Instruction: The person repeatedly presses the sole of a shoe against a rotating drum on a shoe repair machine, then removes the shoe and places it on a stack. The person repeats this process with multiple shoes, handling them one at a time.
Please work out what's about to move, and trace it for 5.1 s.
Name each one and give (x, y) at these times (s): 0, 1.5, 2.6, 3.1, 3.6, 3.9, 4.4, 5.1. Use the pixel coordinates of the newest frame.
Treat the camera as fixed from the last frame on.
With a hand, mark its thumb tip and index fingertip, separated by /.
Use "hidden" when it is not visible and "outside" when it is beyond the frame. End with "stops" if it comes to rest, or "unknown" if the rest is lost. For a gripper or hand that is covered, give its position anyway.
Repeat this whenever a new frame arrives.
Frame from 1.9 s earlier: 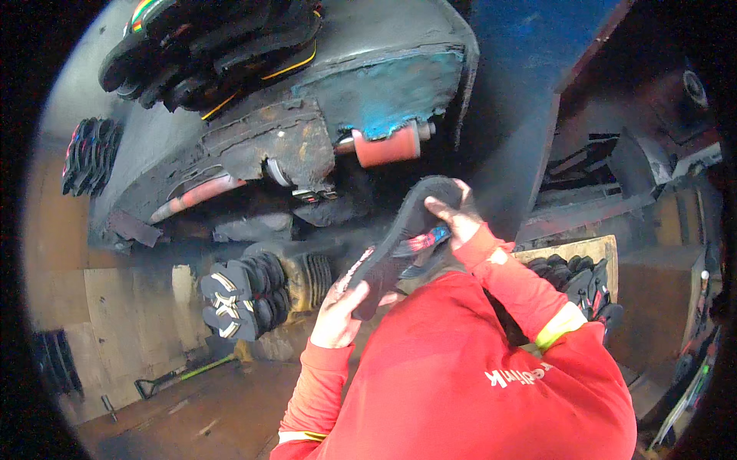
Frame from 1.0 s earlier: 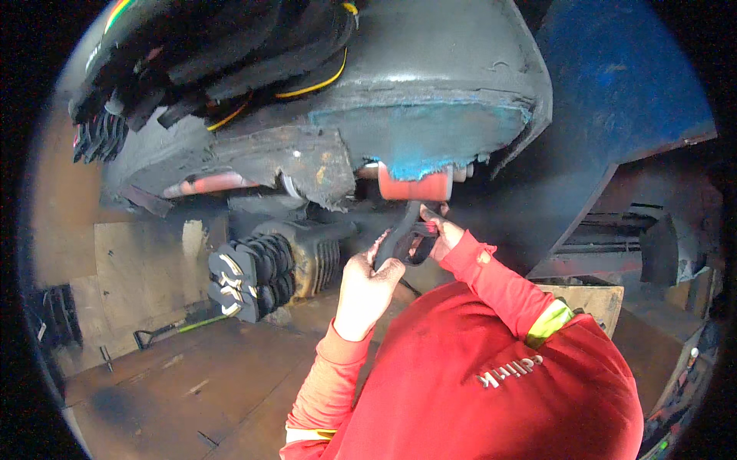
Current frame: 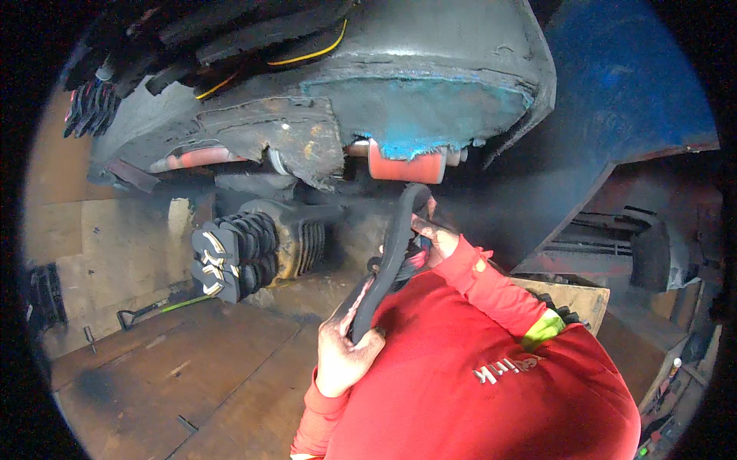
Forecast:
black flip-flop with blue and pink strap: (391, 260) (391, 258) (410, 253) (396, 253) (399, 246) (387, 248) (395, 254) (415, 247)
left hand: (366, 328)/(368, 284) (403, 245)/(397, 212) (424, 218)/(419, 206) (414, 249)/(402, 214) (414, 233)/(416, 209) (396, 250)/(390, 218) (397, 223)/(395, 213) (410, 219)/(401, 188)
right hand: (410, 221)/(400, 212) (410, 201)/(392, 200) (425, 182)/(408, 189) (409, 204)/(395, 194) (416, 186)/(407, 182) (392, 219)/(396, 183) (403, 197)/(391, 190) (419, 188)/(409, 184)

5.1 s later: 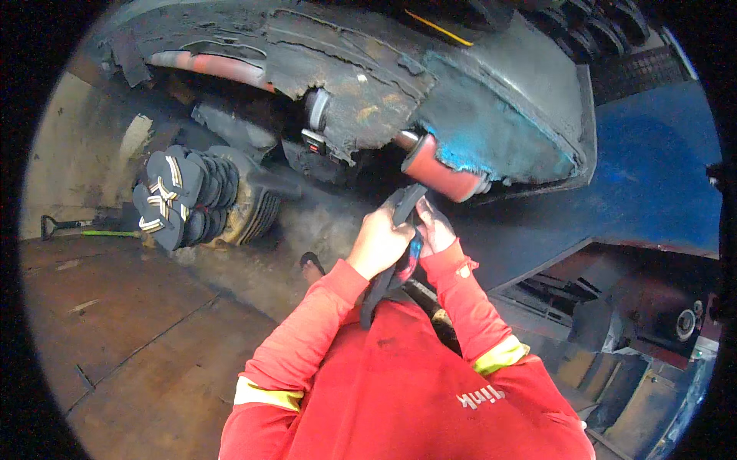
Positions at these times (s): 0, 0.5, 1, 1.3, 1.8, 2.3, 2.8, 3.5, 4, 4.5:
black flip-flop with blue and pink strap: (395, 253) (389, 258) (386, 248) (388, 253) (391, 251) (385, 254) (395, 251) (386, 270) (379, 249) (395, 256)
left hand: (405, 225)/(405, 193) (394, 241)/(394, 219) (392, 218)/(388, 203) (394, 225)/(391, 215) (399, 221)/(399, 200) (391, 240)/(391, 224) (396, 244)/(402, 233) (388, 237)/(396, 225) (398, 222)/(394, 213) (413, 219)/(404, 217)
right hand: (419, 200)/(407, 192) (409, 211)/(403, 192) (405, 194)/(391, 186) (404, 199)/(394, 184) (409, 199)/(399, 188) (405, 211)/(399, 192) (407, 216)/(409, 203) (398, 256)/(428, 219) (385, 227)/(399, 193) (407, 215)/(402, 197)

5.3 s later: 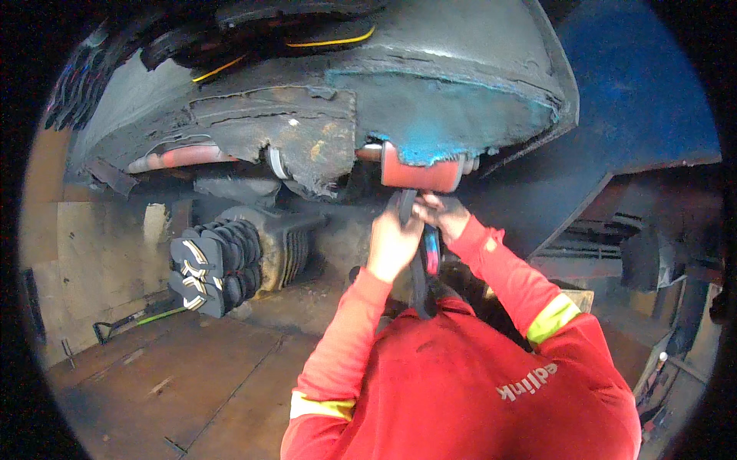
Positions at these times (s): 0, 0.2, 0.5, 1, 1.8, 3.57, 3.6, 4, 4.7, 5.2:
black flip-flop with blue and pink strap: (420, 251) (412, 242) (406, 234) (411, 243) (415, 247) (409, 233) (409, 233) (406, 231) (400, 225) (405, 225)
left hand: (417, 217)/(410, 206) (411, 249)/(406, 232) (415, 229)/(401, 229) (410, 219)/(397, 225) (411, 231)/(402, 231) (424, 213)/(399, 223) (424, 212)/(399, 224) (421, 217)/(402, 222) (422, 220)/(399, 214) (423, 211)/(395, 222)
right hand: (414, 214)/(406, 200) (411, 247)/(415, 202) (390, 276)/(390, 224) (404, 260)/(396, 206) (404, 270)/(407, 203) (392, 262)/(393, 228) (393, 262)/(393, 228) (395, 260)/(397, 226) (386, 252)/(396, 211) (387, 257)/(392, 217)

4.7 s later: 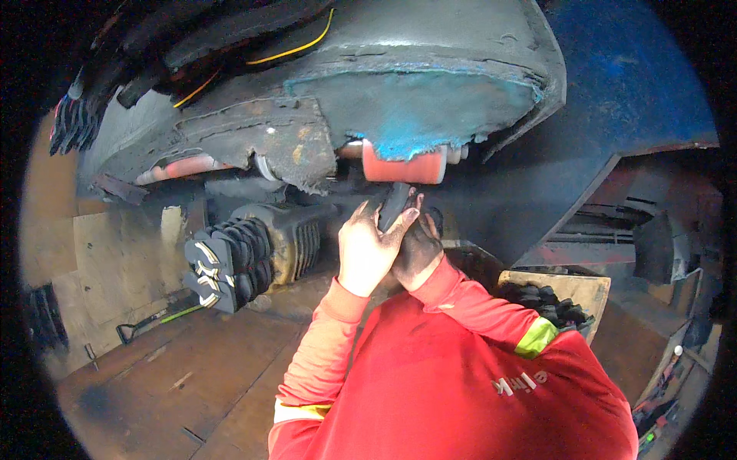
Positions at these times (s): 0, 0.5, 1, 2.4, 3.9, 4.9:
black flip-flop with blue and pink strap: (395, 219) (400, 218) (400, 220) (419, 174) hidden hidden
left hand: (413, 214)/(392, 207) (416, 203)/(391, 214) (415, 204)/(392, 209) (408, 287)/(370, 217) (255, 290)/(271, 268) (331, 328)/(332, 332)
right hand: (384, 245)/(391, 204) (386, 249)/(388, 210) (385, 251)/(387, 210) (421, 240)/(466, 172) unknown

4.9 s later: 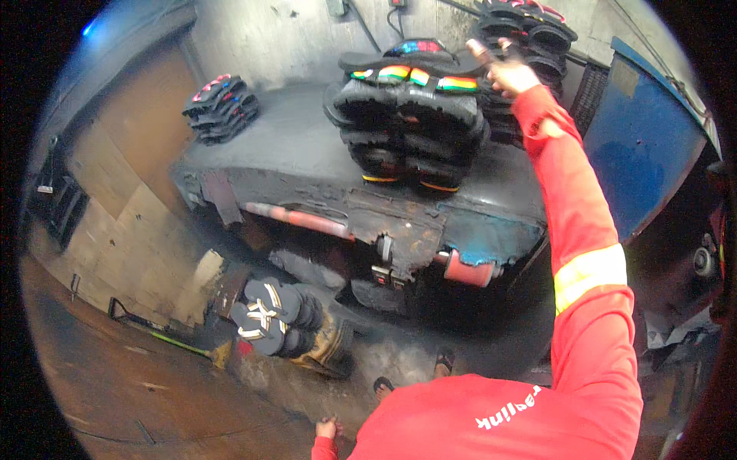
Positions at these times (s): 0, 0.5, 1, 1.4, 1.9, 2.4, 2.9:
left hand: (339, 414)/(336, 418) (329, 419)/(333, 429) (329, 436)/(333, 431) (383, 391)/(388, 383) (359, 437)/(409, 435) (386, 413)/(402, 399) (408, 459)/outside
right hand: (468, 45)/(498, 48) (509, 353)/(492, 355) (459, 434)/(459, 434) (446, 415)/(454, 406) (449, 433)/(434, 417) (450, 430)/(440, 409) outside

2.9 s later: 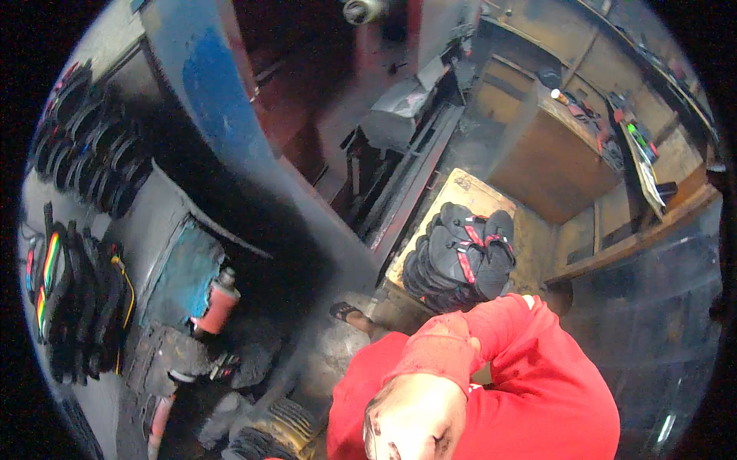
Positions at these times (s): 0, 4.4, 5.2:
right hand: outside outside (466, 272)/(472, 246)

